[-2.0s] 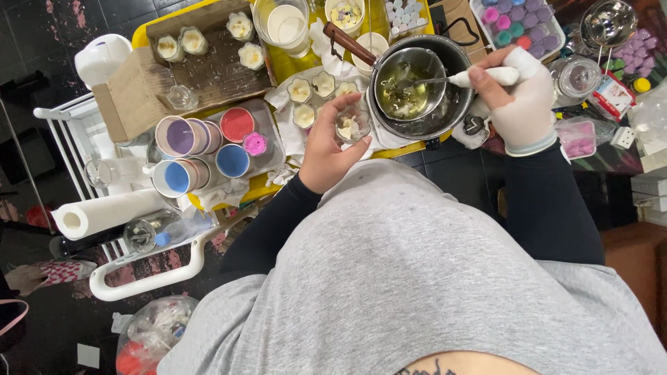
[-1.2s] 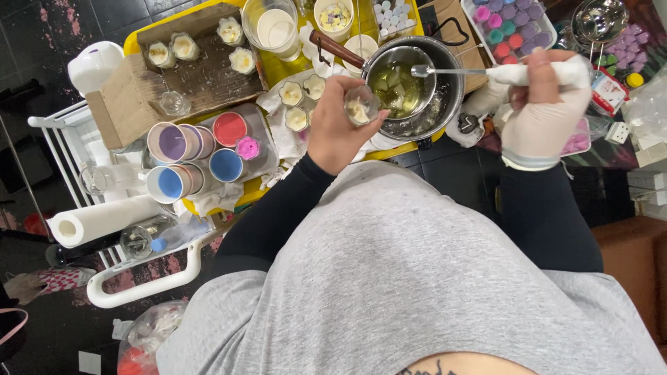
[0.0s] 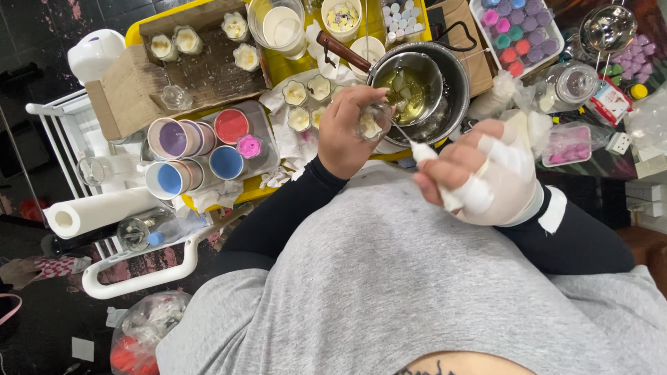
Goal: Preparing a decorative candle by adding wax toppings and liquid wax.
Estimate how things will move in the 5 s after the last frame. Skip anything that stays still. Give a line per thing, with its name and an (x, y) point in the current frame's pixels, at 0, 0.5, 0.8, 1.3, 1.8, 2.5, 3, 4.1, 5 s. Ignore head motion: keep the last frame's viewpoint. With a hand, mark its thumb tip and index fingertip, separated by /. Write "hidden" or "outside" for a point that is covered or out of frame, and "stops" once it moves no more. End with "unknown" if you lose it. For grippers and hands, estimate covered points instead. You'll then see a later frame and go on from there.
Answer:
small clear flower-shaped glass: (373, 121) (367, 121) (365, 118) (367, 100) (389, 85) (379, 99) (369, 112) (375, 117) (371, 121)
metal spoon with white wrapped handle: (419, 151) (434, 112) (432, 107) (431, 100) (457, 91) (461, 94) (458, 97) (415, 153) (420, 157)
left hand: (391, 113)/(380, 91) (376, 116)/(373, 91) (372, 111)/(371, 89) (385, 95)/(364, 72) (394, 102)/(385, 67) (396, 118)/(380, 76) (390, 129)/(369, 92) (388, 130)/(384, 92) (388, 127)/(381, 97)
right hand: (412, 171)/(426, 167) (463, 94)/(462, 106) (464, 78)/(461, 86) (473, 80)/(467, 87) (498, 79)/(495, 81) (475, 88)/(482, 94) (464, 107)/(476, 110) (414, 186)/(424, 178) (415, 198)/(430, 184)

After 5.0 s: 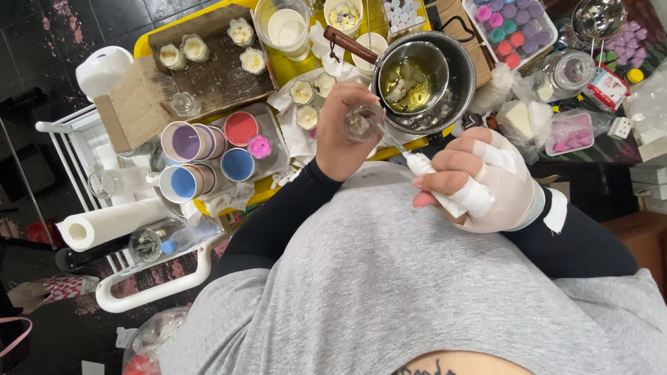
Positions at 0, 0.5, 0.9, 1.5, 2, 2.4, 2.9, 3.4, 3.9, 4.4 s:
small clear flower-shaped glass: (363, 123) (364, 120) (365, 121) (360, 122) (353, 108) (373, 94) (365, 113) (346, 112) stops
metal spoon with white wrapped handle: (411, 157) (410, 160) (420, 155) (427, 114) (414, 110) (451, 99) (451, 108) (455, 100) (442, 102) (444, 103)
left hand: (380, 128)/(371, 99) (379, 120)/(368, 93) (385, 115)/(365, 92) (376, 115)/(361, 97) (365, 96)/(349, 84) (390, 91)/(372, 69) (392, 108)/(368, 87) (379, 111)/(349, 88) (377, 113)/(341, 91) (377, 118)/(345, 89)
right hand: (408, 198)/(421, 183) (405, 188)/(420, 183) (418, 181)/(434, 177) (457, 97)/(462, 111) (452, 95)/(443, 101) (496, 85)/(482, 94) (451, 120)/(462, 115) (458, 114)/(472, 111) (439, 113)/(450, 107) (447, 126)/(453, 115)

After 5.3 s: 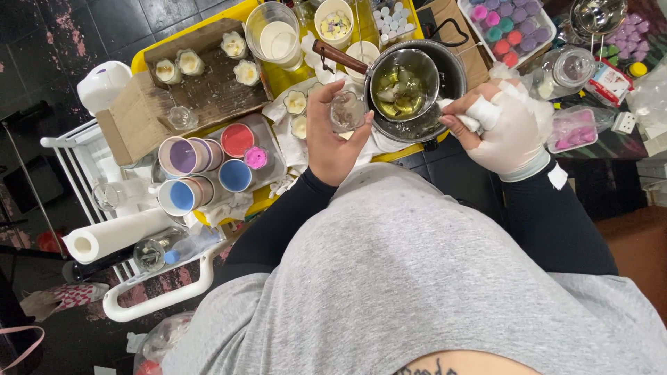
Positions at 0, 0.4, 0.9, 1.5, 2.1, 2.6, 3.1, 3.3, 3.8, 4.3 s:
small clear flower-shaped glass: (347, 110) (343, 112) (352, 101) (375, 116) (369, 121) (368, 126) (371, 127) (371, 125) (376, 124) (378, 121)
metal spoon with white wrapped handle: (442, 104) (449, 98) (479, 82) (433, 162) (418, 156) (422, 159) (416, 161) (422, 158) (415, 157) (425, 162)
left hand: (370, 118)/(340, 82) (367, 119)/(334, 85) (373, 117)/(343, 81) (405, 129)/(382, 96) (398, 133)/(379, 102) (393, 138)/(378, 111) (396, 135)/(382, 108) (394, 132)/(378, 103) (391, 137)/(383, 99) (390, 132)/(379, 93)
right hand: (439, 118)/(455, 115) (450, 104)/(465, 109) (516, 64)/(518, 70) (433, 200)/(452, 186) (415, 196)/(432, 188) (424, 202)/(438, 190) (414, 196)/(430, 188) (421, 200)/(438, 189) (411, 195)/(426, 186) (425, 199)/(442, 190)

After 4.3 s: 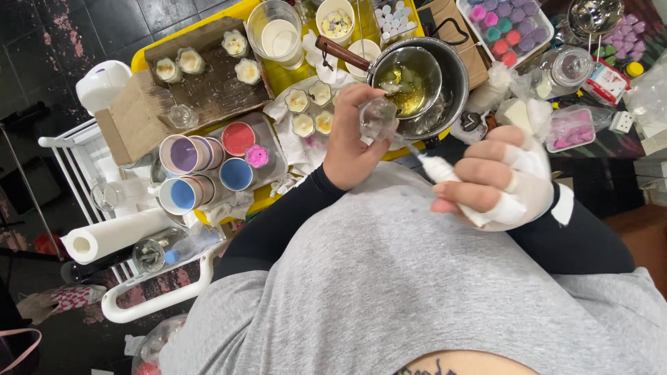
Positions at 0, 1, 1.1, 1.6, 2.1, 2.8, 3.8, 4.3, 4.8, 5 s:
small clear flower-shaped glass: (377, 120) (378, 119) (380, 119) (376, 118) (370, 119) (372, 124) (364, 122) (361, 124) (375, 131) (371, 131)
metal spoon with white wrapped handle: (425, 160) (421, 160) (428, 150) (421, 150) (421, 153) (416, 156) (432, 121) (418, 145) (429, 135) (417, 146)
left hand: (389, 131)/(379, 92) (389, 126)/(373, 93) (390, 128)/(376, 95) (390, 123)/(367, 97) (396, 114)/(370, 84) (403, 118)/(374, 95) (383, 109)/(368, 91) (385, 114)/(364, 86) (391, 132)/(382, 81) (385, 136)/(377, 78)
right hand: (425, 198)/(442, 189) (419, 191)/(437, 185) (425, 183)/(446, 181) (420, 177)/(437, 177) (418, 179)/(435, 182) (410, 182)/(427, 182) (477, 102)/(474, 104) (427, 161)/(447, 158) (437, 167)/(454, 144) (427, 183)/(437, 158)

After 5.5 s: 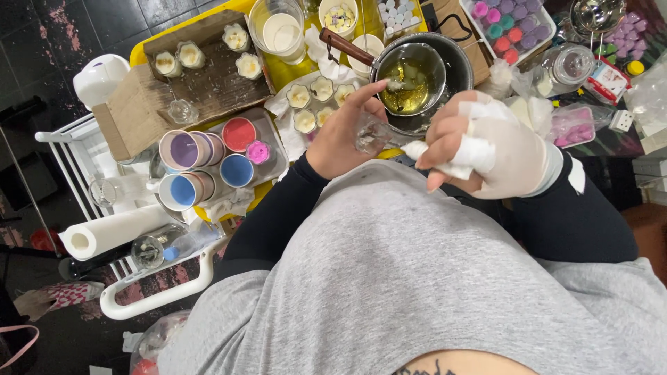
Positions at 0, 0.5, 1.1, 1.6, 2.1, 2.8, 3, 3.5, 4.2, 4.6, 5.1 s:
small clear flower-shaped glass: (371, 134) (372, 136) (367, 132) (361, 130) (357, 128) (354, 123) (352, 122) (362, 127) (365, 134) (361, 130) (352, 132)
metal spoon with white wrapped handle: (411, 149) (408, 158) (415, 137) (412, 134) (414, 133) (420, 128) (427, 114) (447, 90) (430, 100) (449, 104) (401, 153)
left hand: (385, 144)/(382, 80) (385, 150)/(386, 85) (382, 141)/(374, 81) (382, 130)/(361, 80) (379, 127)/(353, 78) (373, 128)/(344, 69) (374, 127)/(341, 65) (385, 151)/(360, 78) (386, 158)/(362, 76) (381, 138)/(362, 72) (374, 120)/(361, 83)
right hand: (421, 196)/(426, 166) (418, 201)/(426, 178) (425, 161)/(439, 143) (422, 154)/(441, 137) (430, 149)/(450, 137) (446, 128)/(458, 128) (460, 108)/(472, 103) (513, 75)/(498, 75) (482, 63)/(465, 86) (515, 92)/(496, 95) (406, 186)/(425, 165)

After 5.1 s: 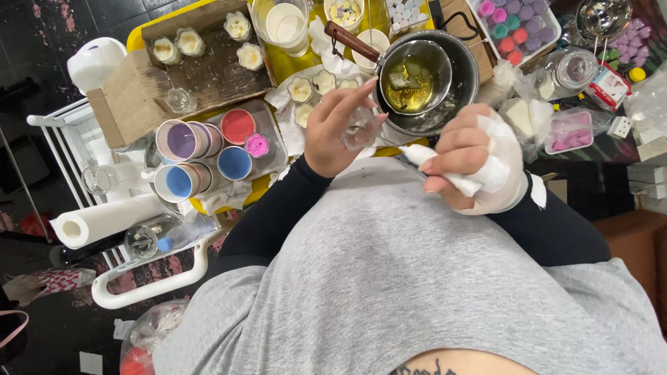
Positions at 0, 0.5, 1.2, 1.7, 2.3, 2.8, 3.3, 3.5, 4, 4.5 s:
small clear flower-shaped glass: (360, 129) (357, 132) (355, 129) (348, 126) (316, 133) (109, 101) (178, 61) (194, 71) (189, 81) (189, 81)
metal spoon with white wrapped handle: (411, 152) (425, 143) (405, 140) (412, 130) (482, 93) (473, 71) (485, 79) (486, 84) (487, 82) (435, 83)
left hand: (383, 119)/(372, 80) (380, 121)/(368, 82) (378, 123)/(363, 76) (372, 115)/(352, 80) (355, 131)/(309, 78) (180, 115)/(121, 87) (198, 82)/(191, 49) (197, 90)/(210, 63) (186, 80)/(199, 59) (270, 128)/(259, 82)
right hand: (413, 186)/(435, 166) (434, 174)/(454, 153) (412, 157)/(428, 150) (431, 135)/(445, 137) (551, 86)/(555, 91) (515, 65)/(516, 71) (518, 73)/(505, 85) (517, 80)/(506, 89) (531, 85)/(524, 85) (440, 80)/(453, 82)

